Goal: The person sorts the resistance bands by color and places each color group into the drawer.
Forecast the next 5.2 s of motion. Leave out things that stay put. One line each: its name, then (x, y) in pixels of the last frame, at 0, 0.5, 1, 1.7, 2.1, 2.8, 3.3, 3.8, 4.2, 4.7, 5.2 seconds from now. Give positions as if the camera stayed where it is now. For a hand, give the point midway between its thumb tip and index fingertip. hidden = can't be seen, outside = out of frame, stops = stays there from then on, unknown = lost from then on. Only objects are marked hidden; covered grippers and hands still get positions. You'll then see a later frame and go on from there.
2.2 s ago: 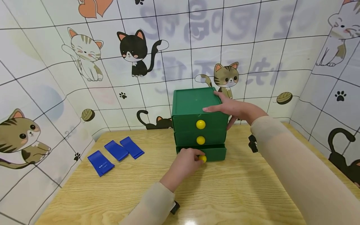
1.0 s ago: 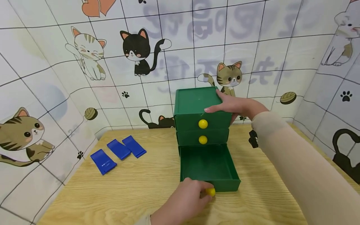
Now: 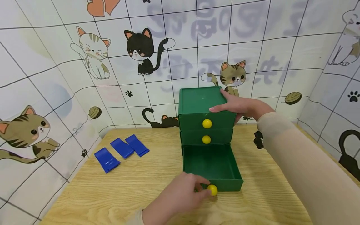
blue resistance band with white print: (107, 160) (107, 160) (107, 160) (109, 160) (107, 158) (118, 141) (150, 147) (173, 162) (192, 175) (192, 166) (192, 165)
left hand: (213, 190) (124, 141) (99, 150) (101, 154) (99, 148) (111, 126) (146, 133) (170, 149) (191, 156) (192, 153) (192, 153)

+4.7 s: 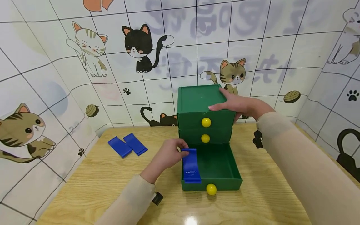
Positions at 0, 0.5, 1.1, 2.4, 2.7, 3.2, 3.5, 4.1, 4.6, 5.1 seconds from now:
blue resistance band: (120, 147) (120, 147) (120, 147) (120, 147) (120, 147) (120, 147) (119, 147) (118, 147) (113, 142) (98, 129)
left hand: (191, 153) (191, 152) (192, 151) (116, 135) (111, 137) (112, 137) (114, 139) (114, 142) (112, 131) (112, 110)

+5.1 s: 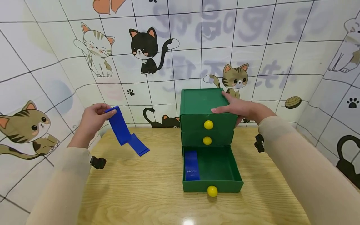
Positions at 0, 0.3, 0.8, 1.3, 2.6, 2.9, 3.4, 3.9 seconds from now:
blue resistance band: (119, 126) (133, 123) (167, 139) (203, 161) (211, 172) (210, 169) (208, 166) (208, 165)
left hand: (116, 110) (134, 111) (169, 123) (205, 146) (210, 156) (208, 156) stops

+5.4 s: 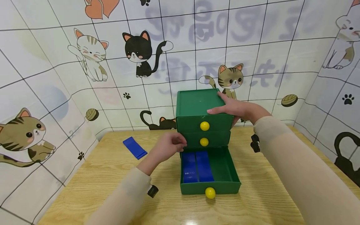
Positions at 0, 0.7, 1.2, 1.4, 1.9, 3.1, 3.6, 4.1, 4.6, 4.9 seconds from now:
blue resistance band: (135, 148) (135, 148) (135, 148) (135, 148) (136, 148) (136, 149) (135, 147) (130, 132) (142, 124) (147, 123)
left hand: (187, 146) (151, 136) (129, 137) (126, 139) (130, 140) (129, 144) (127, 143) (129, 124) (139, 112) (146, 110)

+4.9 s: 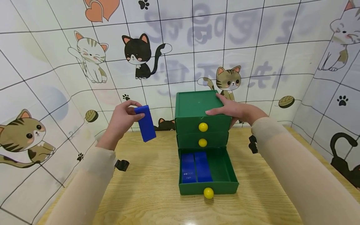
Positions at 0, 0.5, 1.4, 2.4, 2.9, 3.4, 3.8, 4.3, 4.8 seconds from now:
blue resistance band: (146, 124) (155, 126) (200, 146) (224, 170) (224, 172) (223, 167) stops
left hand: (145, 111) (157, 113) (203, 134) (225, 153) (224, 155) (224, 156) (225, 157) (225, 158) (221, 161)

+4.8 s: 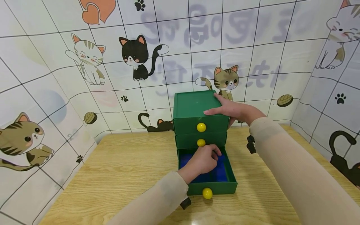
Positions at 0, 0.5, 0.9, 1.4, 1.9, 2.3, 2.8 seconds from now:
green drawer with yellow knob: (207, 174) (207, 174) (207, 173) (205, 166) (203, 153) stops
left hand: (219, 161) (216, 165) (211, 196) (207, 184) (202, 160) stops

